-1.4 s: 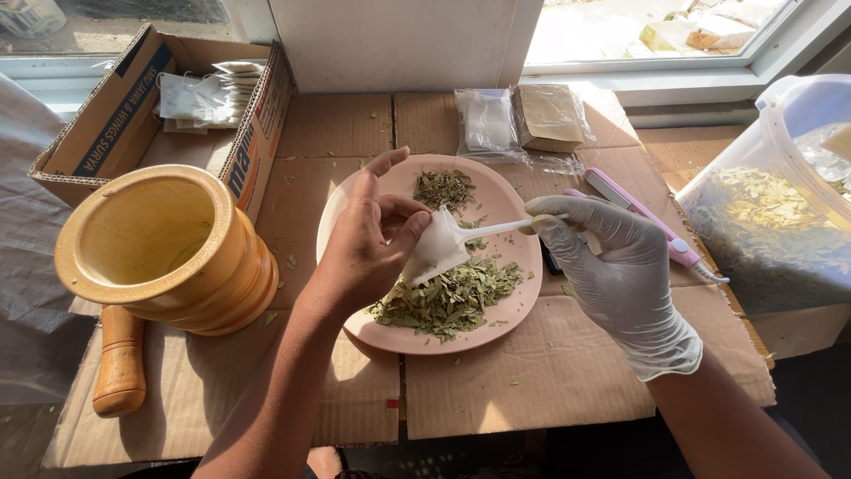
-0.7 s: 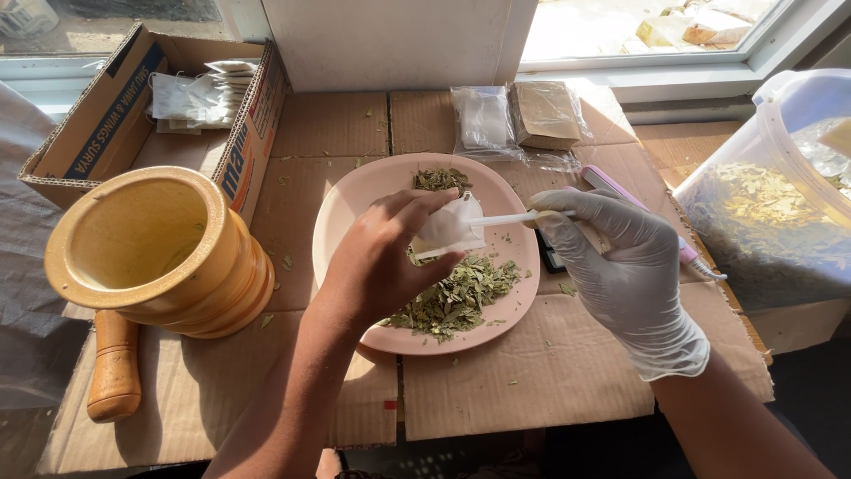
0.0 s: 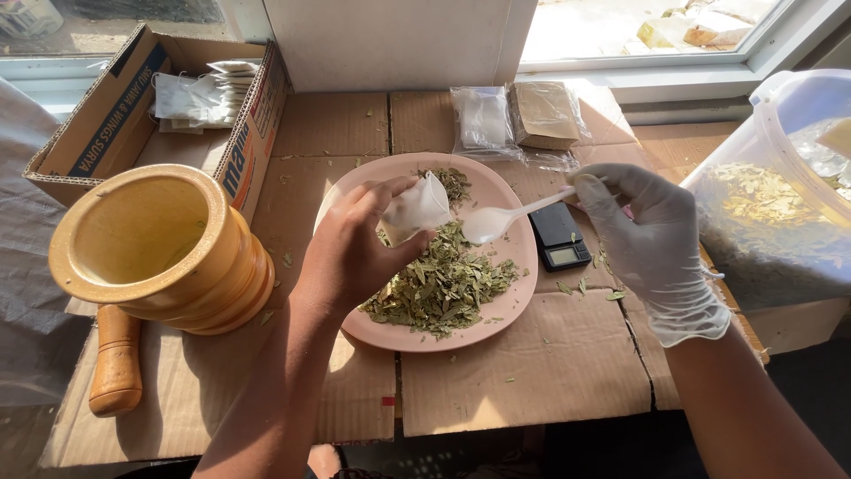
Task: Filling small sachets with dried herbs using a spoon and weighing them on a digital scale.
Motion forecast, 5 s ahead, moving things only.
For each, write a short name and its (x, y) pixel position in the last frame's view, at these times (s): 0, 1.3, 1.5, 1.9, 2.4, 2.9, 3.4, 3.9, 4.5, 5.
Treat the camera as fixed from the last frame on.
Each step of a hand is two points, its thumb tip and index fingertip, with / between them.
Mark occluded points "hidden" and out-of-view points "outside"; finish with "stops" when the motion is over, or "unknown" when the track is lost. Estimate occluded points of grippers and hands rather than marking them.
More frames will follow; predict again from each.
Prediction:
white plastic spoon: (521, 212) (505, 219) (508, 213) (518, 202) (514, 200) (499, 221) (492, 223) (498, 215) (495, 200) (475, 209)
white sachet with string: (418, 209) (406, 201) (406, 201) (415, 211) (428, 222) (440, 227) (434, 224) (432, 222) (382, 186) (387, 186)
left hand: (427, 236)/(412, 184) (423, 226)/(399, 163) (422, 227)/(401, 165) (425, 235)/(413, 178) (435, 248)/(436, 189) (441, 252)/(446, 194) (440, 245)/(440, 188) (432, 248)/(433, 188) (407, 203)/(375, 162) (416, 204)/(380, 164)
right hand: (577, 183)/(571, 180) (560, 186)/(552, 184) (573, 180)/(565, 177) (609, 169)/(594, 174) (599, 180)/(590, 178) (547, 225)/(546, 205) (539, 231)/(534, 214) (564, 214)/(556, 199) (549, 201)/(542, 186) (524, 214)/(523, 203)

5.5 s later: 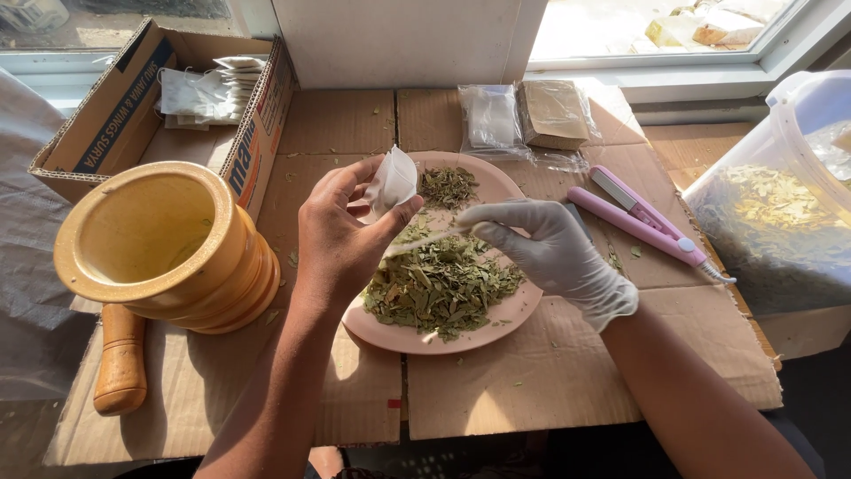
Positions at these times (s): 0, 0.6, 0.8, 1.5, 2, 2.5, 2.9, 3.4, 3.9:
white plastic spoon: (428, 241) (471, 198) (464, 214) (540, 197) (515, 227) (519, 217) (535, 201) (537, 196) (524, 206)
white sachet with string: (391, 185) (391, 186) (392, 188) (404, 196) (395, 200) (398, 202) (412, 192) (423, 217) (437, 224)
left hand: (421, 203)/(382, 160) (421, 203)/(384, 162) (422, 205)/(385, 162) (435, 218)/(404, 169) (400, 183)/(413, 166) (412, 194)/(414, 172) (441, 217)/(417, 179) (438, 246)/(428, 186) (448, 251)/(437, 177)
right hand: (461, 226)/(453, 215) (509, 191)/(509, 178) (515, 194)/(510, 187) (588, 174)/(577, 172) (565, 186)/(557, 189) (576, 176)/(571, 182) (603, 167)/(588, 172) (634, 167)/(615, 174) (602, 189)/(591, 183)

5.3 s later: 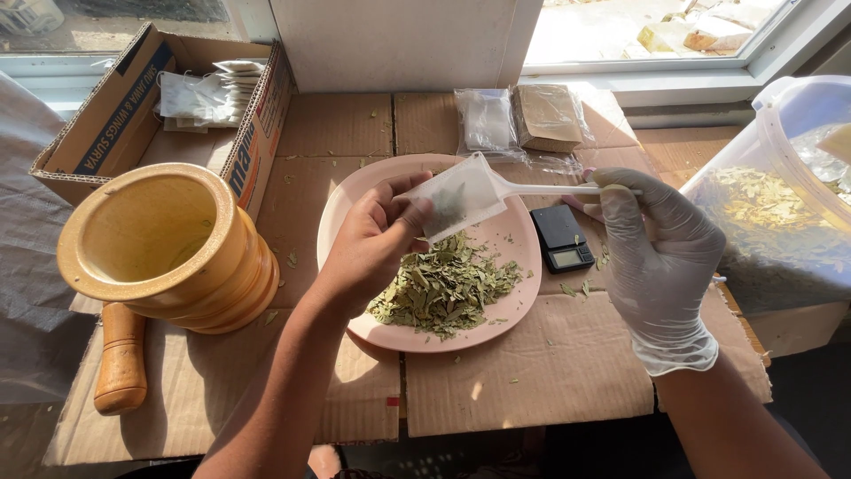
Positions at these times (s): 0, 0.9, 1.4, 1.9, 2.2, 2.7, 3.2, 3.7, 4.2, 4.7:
white plastic spoon: (529, 190) (524, 190) (510, 204) (526, 187) (542, 218) (507, 216) (498, 226) (510, 214) (536, 199) (527, 207)
white sachet with string: (453, 198) (443, 193) (440, 220) (440, 221) (414, 206) (405, 198) (407, 202) (409, 203) (427, 218) (443, 227)
left hand: (426, 204)/(431, 180) (442, 231)/(422, 178) (449, 246)/(435, 176) (452, 249)/(433, 182) (435, 229)/(409, 176) (432, 216)/(401, 178) (433, 221)/(405, 181) (433, 223)/(405, 180) (432, 247)/(424, 185) (447, 258)/(446, 193)
right hand: (606, 188)/(594, 182) (606, 182)/(593, 177) (582, 205)/(576, 187) (611, 186)/(604, 177) (597, 189)/(587, 184) (560, 190)/(552, 185) (562, 196)/(553, 193) (582, 182)/(571, 182) (627, 170)/(606, 177) (608, 189)/(596, 187)

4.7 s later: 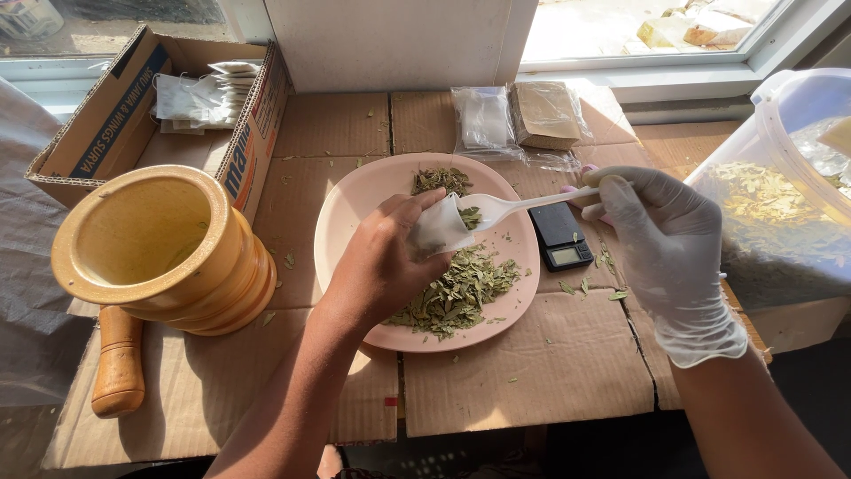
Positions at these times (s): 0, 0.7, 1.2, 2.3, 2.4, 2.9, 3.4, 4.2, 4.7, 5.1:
white plastic spoon: (523, 205) (498, 220) (532, 179) (445, 241) (443, 249) (450, 223) stops
white sachet with string: (439, 226) (443, 225) (404, 195) (403, 197) (410, 199) (444, 196) (460, 190) (525, 178) (532, 161) (543, 168)
left hand: (443, 257)/(442, 192) (448, 251)/(443, 188) (409, 203)/(433, 176) (391, 178)/(419, 198) (392, 187)/(416, 201) (424, 195)/(412, 165) (450, 213)/(451, 196) (518, 204)/(520, 178) (526, 185)/(526, 159) (540, 197)/(543, 172)
right hand: (604, 186)/(591, 183) (569, 220)/(560, 204) (638, 189)/(625, 185) (494, 238)/(479, 234) (482, 257)/(478, 237) (447, 203)/(448, 202) (473, 194)/(474, 183) (553, 229)/(541, 204) (550, 238)/(542, 227) (567, 219)/(553, 202)

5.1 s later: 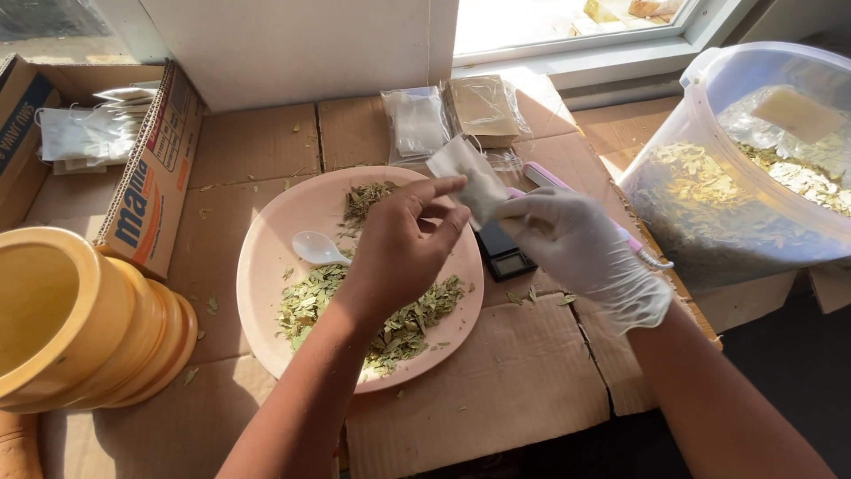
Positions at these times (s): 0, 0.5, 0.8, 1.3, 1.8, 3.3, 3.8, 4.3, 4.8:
white sachet with string: (468, 181) (488, 193) (496, 200) (487, 202) (496, 209) (493, 191) (490, 219) stops
left hand: (467, 213)/(470, 184) (476, 226)/(484, 197) (480, 227)/(489, 206) (470, 217)/(481, 202) (483, 216)/(492, 205) (477, 228)/(489, 213) (495, 267)/(494, 242) (493, 263)/(490, 235) (493, 254)/(492, 228)
right hand: (504, 229)/(488, 212) (522, 256)/(511, 228) (524, 254)/(514, 228) (492, 250)/(477, 212) (481, 231)/(491, 215) (517, 201)/(511, 187) (508, 227)/(499, 216) (521, 215)/(508, 207) (523, 205)/(513, 200)

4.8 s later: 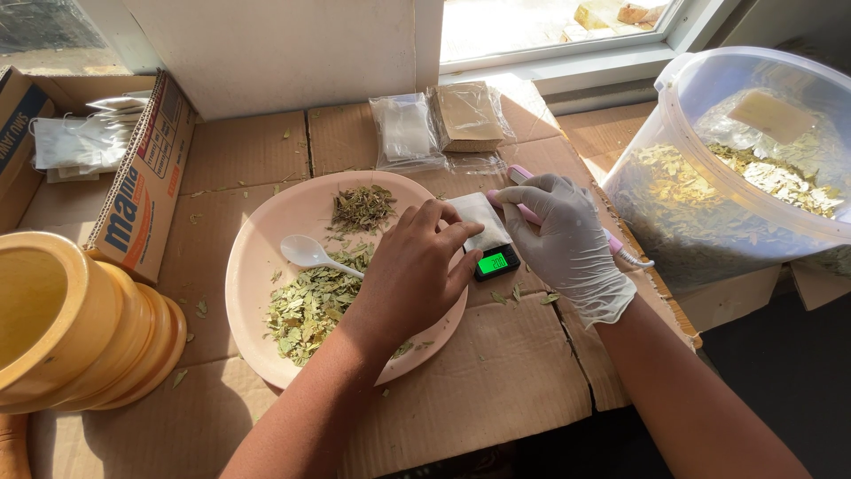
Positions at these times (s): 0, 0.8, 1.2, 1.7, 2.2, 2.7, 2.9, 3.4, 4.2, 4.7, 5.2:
white plastic spoon: (330, 262) (330, 262) (330, 262) (330, 262) (330, 262) (330, 262) (330, 262) (330, 262) (372, 277) (356, 273) (402, 218)
white sachet with string: (476, 222) (476, 222) (476, 222) (476, 222) (472, 221) (479, 206) (470, 201) (462, 210) (316, 225) (308, 222) (299, 221)
left hand: (476, 254)/(476, 228) (477, 254)/(476, 229) (477, 255)/(476, 229) (477, 255)/(476, 229) (476, 255)/(477, 229) (474, 241)/(454, 222) (473, 210)/(462, 207) (451, 208)/(445, 214) (333, 230)/(327, 218) (328, 236)/(312, 229) (317, 229)/(305, 235)
right hand: (506, 206)/(496, 201) (503, 207)/(496, 201) (502, 209)/(494, 203) (495, 217)/(489, 208) (488, 227)/(486, 215) (492, 221)/(495, 214) (485, 217)/(489, 212) (495, 210)/(495, 192) (412, 299)/(413, 288) (411, 273)/(406, 259) (492, 214)/(494, 200)

